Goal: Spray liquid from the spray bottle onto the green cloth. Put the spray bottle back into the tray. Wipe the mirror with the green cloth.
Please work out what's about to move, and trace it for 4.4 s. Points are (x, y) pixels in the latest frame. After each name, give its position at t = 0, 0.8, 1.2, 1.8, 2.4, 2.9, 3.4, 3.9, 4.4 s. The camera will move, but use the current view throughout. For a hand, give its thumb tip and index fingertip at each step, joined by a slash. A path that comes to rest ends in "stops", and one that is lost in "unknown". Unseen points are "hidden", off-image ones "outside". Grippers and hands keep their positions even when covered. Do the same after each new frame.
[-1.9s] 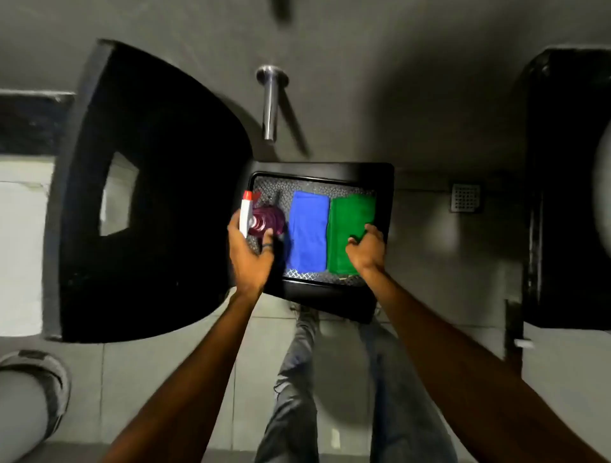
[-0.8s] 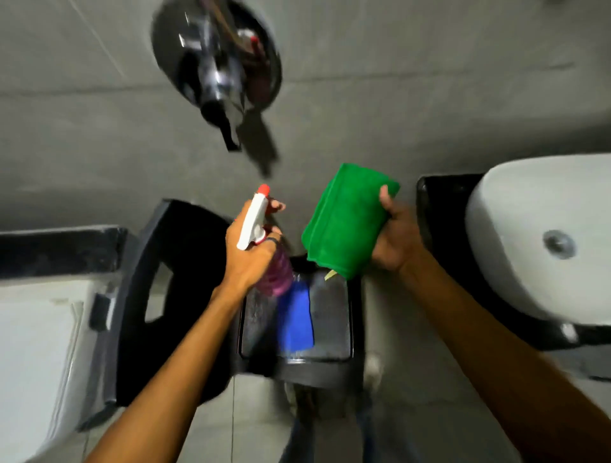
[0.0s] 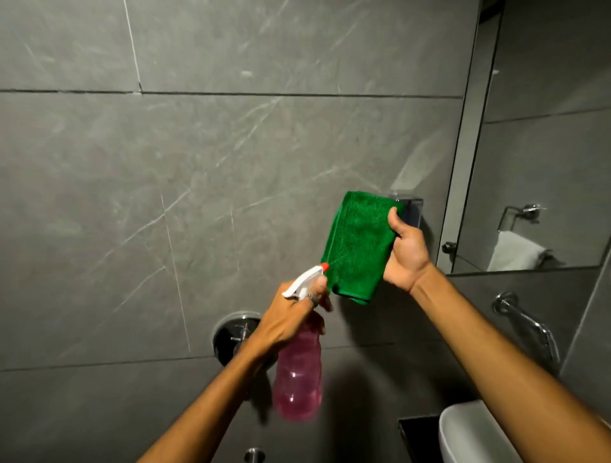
pink spray bottle: (299, 351) (286, 356) (266, 410) outside outside outside hidden hidden hidden
green cloth: (361, 246) (364, 241) (353, 271) outside outside (376, 371) (560, 159) (516, 64) (512, 38)
left hand: (327, 277)/(333, 265) (301, 268)/(307, 254) (290, 332)/(299, 317) outside outside (325, 379)/(313, 334) (435, 153)/(430, 112) (451, 59)/(439, 21) (456, 61)/(448, 16)
right hand: (389, 211)/(354, 216) (394, 200)/(355, 206) (380, 236)/(345, 241) (327, 461)/outside outside (405, 341)/(370, 341) (590, 121)/(560, 130) (501, 34)/(532, 5) (488, 10)/outside

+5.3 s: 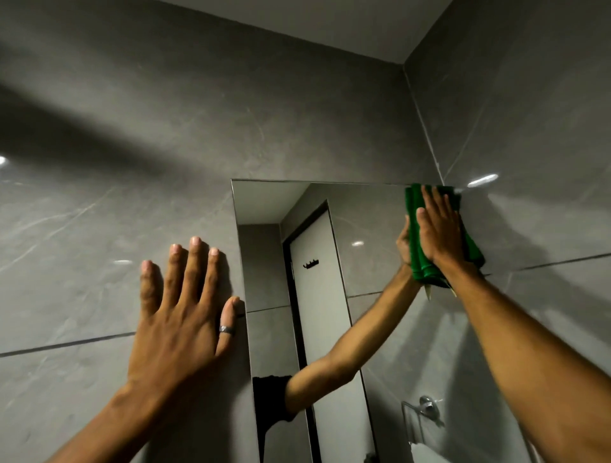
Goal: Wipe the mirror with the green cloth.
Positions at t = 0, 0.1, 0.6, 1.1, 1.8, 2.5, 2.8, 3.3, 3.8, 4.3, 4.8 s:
green cloth: (443, 236) (450, 247) (341, 295) (313, 355) (464, 404) outside outside outside outside hidden hidden
left hand: (233, 303)/(208, 253) (233, 305)/(209, 253) (233, 332)/(211, 275) (236, 390)/(213, 325) (238, 391)/(215, 323) (218, 462)/(232, 379) (220, 462)/(233, 378) (218, 461)/(234, 377) (216, 460)/(237, 384) unknown
right hand: (424, 209)/(427, 188) (432, 220)/(438, 200) (312, 271)/(317, 234) (285, 342)/(284, 293) (443, 369)/(453, 336) outside outside/(411, 451) outside/(519, 455) outside outside unknown

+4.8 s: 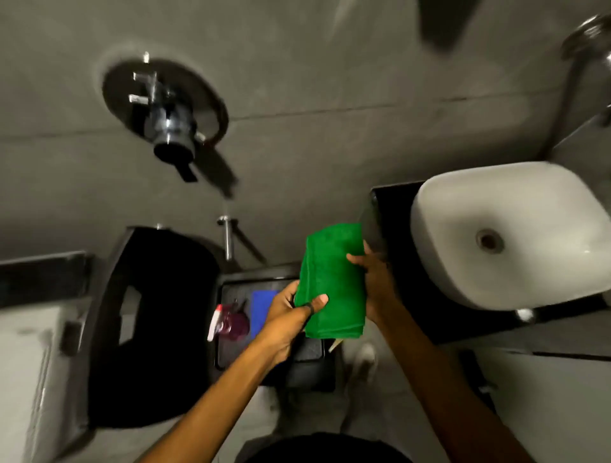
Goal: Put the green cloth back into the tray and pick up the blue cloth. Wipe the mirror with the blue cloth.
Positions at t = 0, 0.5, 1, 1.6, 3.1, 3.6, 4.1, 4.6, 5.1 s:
green cloth: (333, 281) (300, 318) (297, 314) (302, 320) stops
blue cloth: (262, 310) (262, 310) (262, 310) (316, 292) hidden hidden hidden hidden outside
left hand: (323, 304)/(321, 291) (299, 341)/(288, 329) (275, 337)/(246, 346) (312, 293)/(315, 289) unknown
right hand: (344, 262)/(336, 243) (312, 310)/(310, 294) (304, 317)/(303, 301) (337, 277)/(305, 286) unknown

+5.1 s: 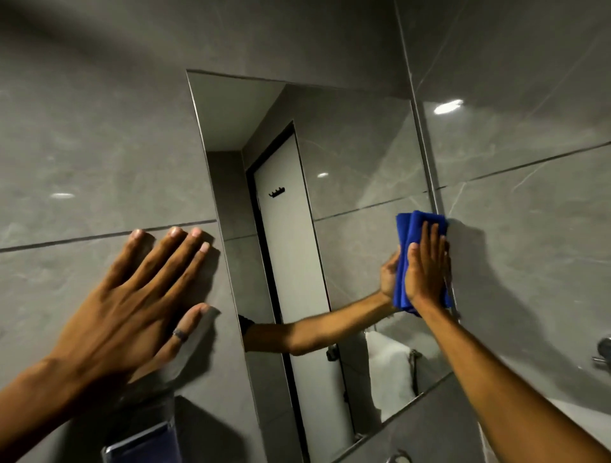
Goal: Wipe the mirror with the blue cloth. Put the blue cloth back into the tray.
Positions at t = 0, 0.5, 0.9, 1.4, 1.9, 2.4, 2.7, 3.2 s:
blue cloth: (426, 263) (330, 338) (295, 420) (439, 354) (349, 440) outside hidden hidden
right hand: (417, 247)/(430, 228) (321, 327)/(337, 292) (268, 444)/(279, 394) (431, 338)/(448, 325) (349, 432)/(366, 400) outside unknown

